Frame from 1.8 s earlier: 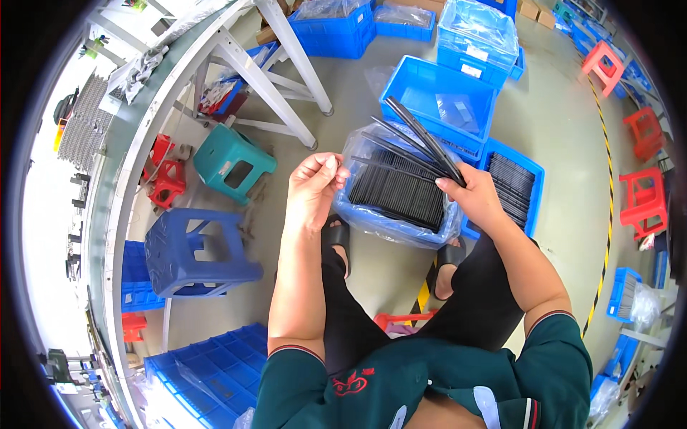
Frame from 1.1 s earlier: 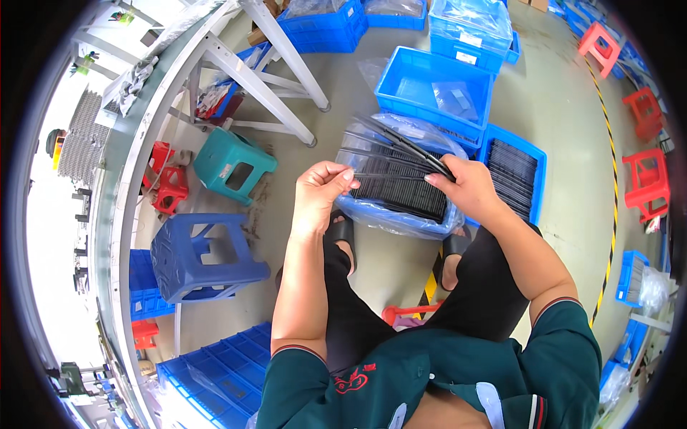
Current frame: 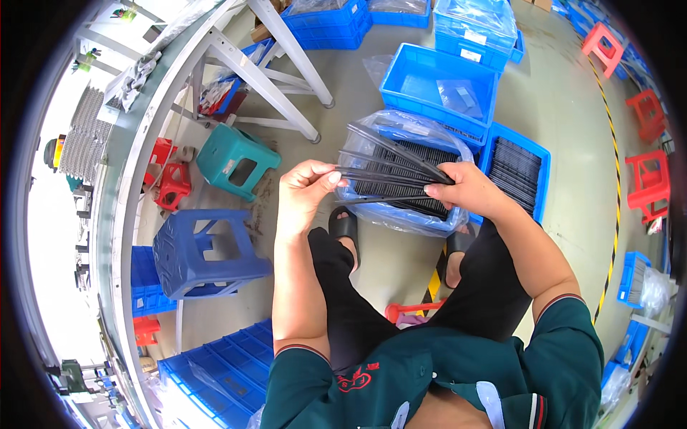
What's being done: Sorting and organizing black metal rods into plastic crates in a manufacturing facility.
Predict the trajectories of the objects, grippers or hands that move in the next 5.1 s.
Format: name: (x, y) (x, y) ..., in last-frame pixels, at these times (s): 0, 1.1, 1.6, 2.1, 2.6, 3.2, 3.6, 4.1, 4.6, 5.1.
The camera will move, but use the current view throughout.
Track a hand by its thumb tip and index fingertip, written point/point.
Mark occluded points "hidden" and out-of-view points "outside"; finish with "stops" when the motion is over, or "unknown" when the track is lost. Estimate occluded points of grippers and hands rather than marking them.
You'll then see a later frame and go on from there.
bundle of black metal rods: (395, 174) (388, 177) (385, 179) (382, 190) (379, 190) (379, 195) (382, 190) (384, 190) (378, 200) (379, 204)
left hand: (338, 175)/(337, 170) (328, 176)/(328, 169) (329, 177)/(328, 172) (323, 176)/(322, 172) (310, 178)/(314, 176) (317, 184)/(321, 181) (335, 182)/(339, 174) (307, 171)/(311, 167) (321, 180)/(323, 174) (312, 179)/(313, 171)
right hand: (429, 191)/(440, 195) (420, 187)/(433, 197) (416, 189)/(427, 197) (414, 200)/(429, 206) (414, 202)/(427, 207) (416, 202)/(428, 204) (413, 199)/(430, 204) (412, 196)/(420, 206) (408, 203)/(419, 220) (406, 203)/(423, 224)

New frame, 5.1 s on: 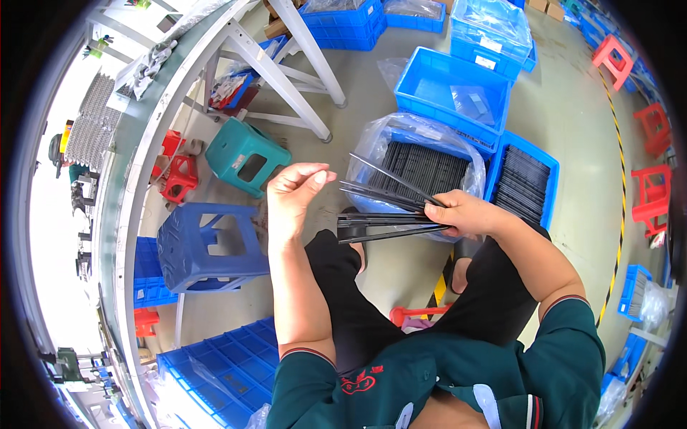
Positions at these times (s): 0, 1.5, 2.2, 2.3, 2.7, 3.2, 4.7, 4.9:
bundle of black metal rods: (395, 206) (395, 223) (439, 175) (474, 167) (534, 189) (525, 175) hidden hidden
left hand: (329, 177)/(330, 169) (339, 180)/(340, 175) (333, 161)/(335, 159) (340, 158)/(341, 156) (356, 163)/(357, 161) (354, 163)/(354, 163) (362, 172)/(362, 170) (367, 175)/(367, 171)
right hand: (423, 206)/(437, 227) (423, 227)/(443, 237) (472, 208)/(476, 191) (514, 184)/(514, 171) (553, 211)/(555, 208) (540, 192)/(542, 187) (508, 163)/(505, 157) (511, 158)/(507, 147)

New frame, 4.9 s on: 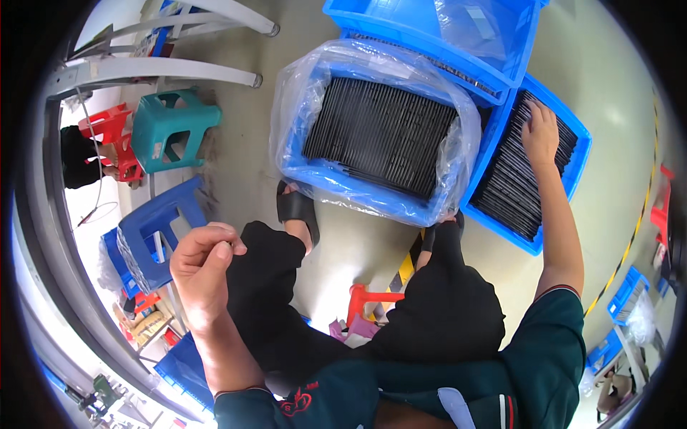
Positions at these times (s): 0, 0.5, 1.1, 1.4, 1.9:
left hand: (228, 246)/(229, 236) (210, 290)/(207, 278) (197, 292)/(193, 279) (187, 291)/(187, 278) (184, 289)/(191, 277)
right hand: (530, 120)/(527, 102) (403, 141)/(397, 137) (349, 159)/(348, 155) (358, 165)/(355, 159) (370, 111)/(370, 110)

